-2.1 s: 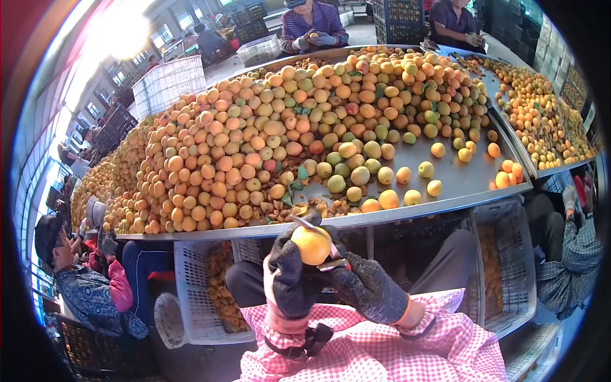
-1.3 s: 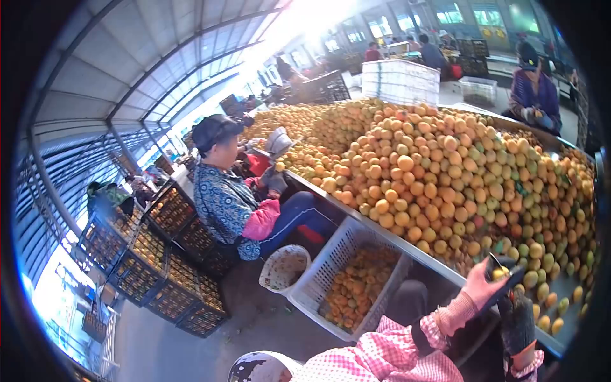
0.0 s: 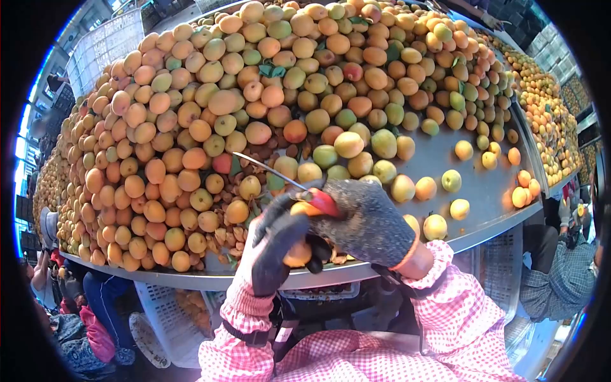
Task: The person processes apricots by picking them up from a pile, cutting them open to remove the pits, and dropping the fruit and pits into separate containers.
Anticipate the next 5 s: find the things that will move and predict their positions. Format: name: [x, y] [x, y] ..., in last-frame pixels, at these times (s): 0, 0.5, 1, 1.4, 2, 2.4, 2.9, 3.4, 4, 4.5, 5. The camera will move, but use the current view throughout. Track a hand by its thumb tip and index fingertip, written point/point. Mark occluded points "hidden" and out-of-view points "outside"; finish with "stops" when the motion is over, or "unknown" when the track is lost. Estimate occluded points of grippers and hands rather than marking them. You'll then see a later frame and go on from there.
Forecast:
red-handled curved knife: [313, 197] [296, 235] [418, 210] [407, 241] [328, 289] [381, 201] [317, 286] [315, 270] [313, 295] [419, 229] [403, 187]
yellow-orange apricot: [300, 232] [264, 213] [265, 218] [294, 222] [283, 197] [297, 204] [271, 205] [262, 207] [242, 244] [162, 329] hidden
left hand: [312, 239]/[304, 190] [267, 210]/[246, 176] [242, 199]/[270, 189] [294, 218]/[283, 185] [266, 181]/[287, 184] [292, 189]/[283, 166] [250, 189]/[280, 181] [245, 196]/[257, 185] [218, 237]/[241, 220] [141, 321]/[154, 312] [238, 227]/[220, 198]
right hand: [307, 232]/[309, 202] [284, 251]/[305, 231] [363, 221]/[364, 206] [360, 249]/[351, 228] [306, 283]/[305, 254] [355, 205]/[347, 206] [309, 277]/[295, 250] [311, 269]/[304, 240] [296, 297]/[290, 274] [379, 247]/[386, 234] [379, 206]/[389, 197]

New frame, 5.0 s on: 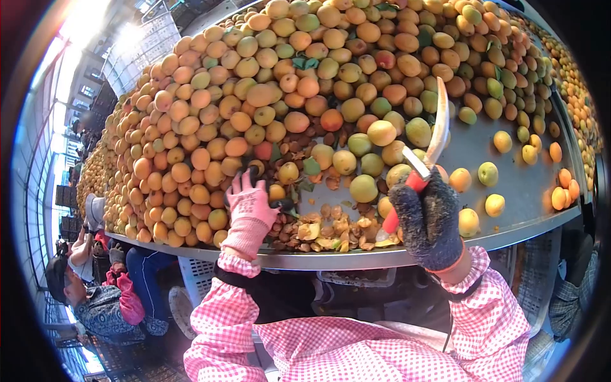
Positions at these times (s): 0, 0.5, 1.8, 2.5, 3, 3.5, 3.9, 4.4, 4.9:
red-handled curved knife: [420, 176] [385, 283] outside outside [314, 374] outside outside outside [349, 371]
yellow apricot: [276, 194] [302, 293] [413, 365] outside [290, 367] outside outside outside outside
left hand: [276, 209]/[260, 182] [315, 303]/[309, 266] outside/[422, 346] outside/[299, 368] [259, 366]/[260, 333] outside/[252, 356] outside outside outside/[287, 367]
right hand: [394, 194]/[406, 185] [356, 315]/[375, 279] outside outside outside/[326, 379] outside outside outside outside/[354, 370]

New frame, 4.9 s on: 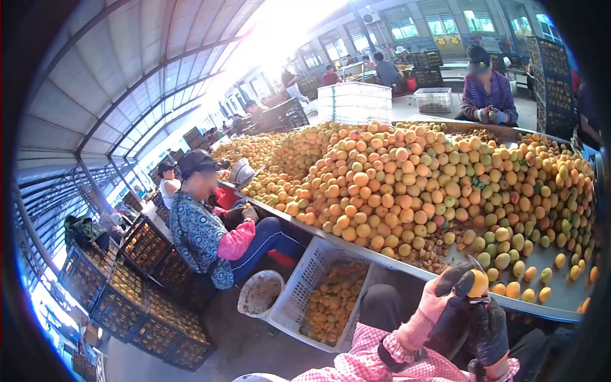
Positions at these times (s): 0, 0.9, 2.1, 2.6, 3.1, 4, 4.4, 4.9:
red-handled curved knife: [482, 294] [494, 251] [522, 241] [517, 252] [514, 251] [503, 260] [544, 237] [548, 239]
yellow apricot: [475, 284] [485, 233] [470, 235] [473, 232] [474, 238] [467, 229] [424, 230] hidden
left hand: [465, 282]/[469, 267] [475, 241]/[478, 230] [472, 229]/[467, 217] [476, 226]/[464, 215] [477, 230]/[477, 226] [463, 212]/[468, 221] [421, 213]/[428, 219] [461, 237]/[456, 219]
right hand: [478, 315]/[482, 297] [487, 264]/[487, 258] [499, 245]/[503, 226] [497, 251]/[500, 242] [494, 249]/[495, 242] [488, 252]/[489, 246] [531, 234]/[531, 240] [539, 239]/[537, 244]

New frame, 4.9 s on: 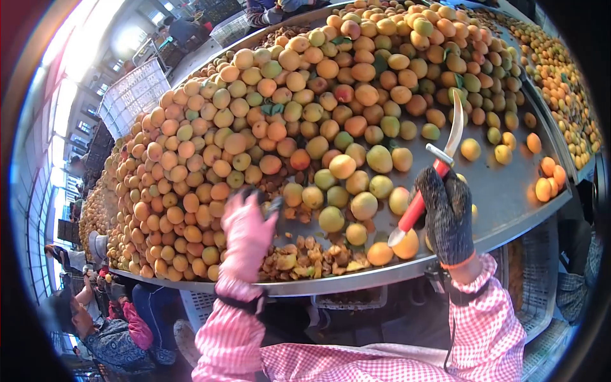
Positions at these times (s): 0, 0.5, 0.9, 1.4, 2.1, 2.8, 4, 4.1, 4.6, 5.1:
red-handled curved knife: [440, 168] [362, 212] [294, 255] [270, 252] [260, 256] [273, 262] [290, 248] [296, 251] [298, 250] [305, 233]
pale yellow apricot: [293, 195] [278, 225] [277, 249] [247, 246] [229, 253] [241, 243] [267, 233] [264, 242] [269, 245] [284, 252]
left hand: [273, 214]/[254, 193] [289, 232]/[276, 202] [292, 247]/[274, 222] [227, 229]/[249, 223] [201, 249]/[209, 224] [210, 233]/[228, 213] [242, 235]/[267, 216] [246, 236]/[267, 220] [264, 240]/[275, 219] [280, 259]/[277, 215]
right hand: [417, 178]/[416, 183] [350, 243]/[362, 227] [287, 274]/[299, 262] [263, 267]/[281, 252] [268, 291]/[249, 268] [267, 280]/[275, 264] [286, 267]/[290, 254] [293, 266]/[299, 252] [304, 258]/[304, 241] [295, 257]/[301, 228]

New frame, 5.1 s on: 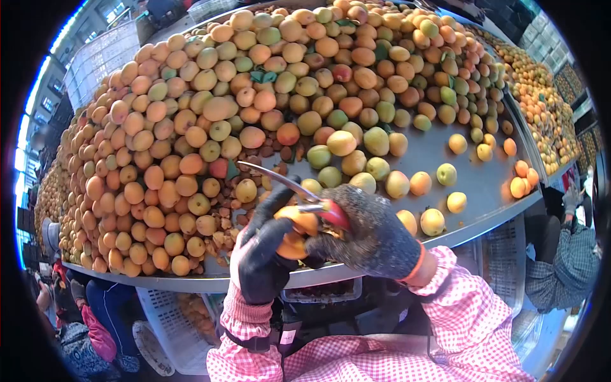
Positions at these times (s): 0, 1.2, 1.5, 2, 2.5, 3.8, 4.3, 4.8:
red-handled curved knife: [323, 207] [427, 212] [416, 201] [329, 266] [356, 237] [491, 146] [488, 160] [380, 352]
pale yellow apricot: [295, 232] [298, 244] [298, 238] [303, 215] [285, 196] hidden hidden hidden
large orange apricot: [406, 223] [406, 223] [406, 223] [406, 223] [406, 223] [406, 223] [409, 248] [355, 364]
left hand: [291, 241]/[281, 186] [288, 208]/[312, 207] [285, 205]/[306, 203] [295, 198]/[303, 193] [293, 190]/[285, 169] [374, 256]/[369, 215] [410, 269]/[397, 204] [368, 354]/[340, 344]
right hand: [310, 238]/[316, 202] [371, 234]/[363, 203] [365, 213]/[361, 192] [318, 258]/[317, 235] [335, 231]/[325, 220] [474, 162]/[471, 151] [484, 183]/[478, 167] [374, 372]/[382, 356]

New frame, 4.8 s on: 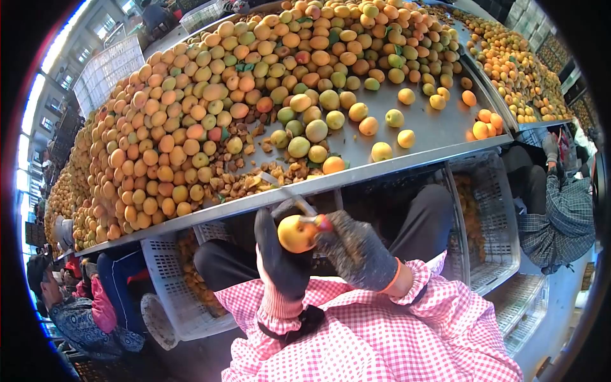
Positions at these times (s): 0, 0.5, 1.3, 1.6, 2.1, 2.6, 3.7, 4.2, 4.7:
red-handled curved knife: [317, 222] [288, 269] [288, 265] [303, 268] [313, 254] [316, 251] [265, 136] [257, 115] [252, 110]
large orange apricot: [297, 233] [265, 266] [232, 253] [258, 253] [278, 240] [282, 238] [232, 139] [241, 140] [245, 137]
left hand: [312, 233]/[280, 205] [236, 252]/[255, 236] [175, 255]/[192, 209] [211, 241]/[222, 201] [250, 253]/[261, 213] [263, 240]/[268, 221] [223, 133]/[240, 128] [248, 151]/[241, 121] [236, 132]/[245, 124]
right hand: [313, 241]/[323, 231] [286, 285]/[306, 274] [302, 300]/[289, 283] [297, 285]/[314, 271] [302, 273]/[299, 260] [313, 273]/[304, 258] [265, 143]/[278, 138] [245, 136]/[256, 124] [247, 121]/[256, 112]

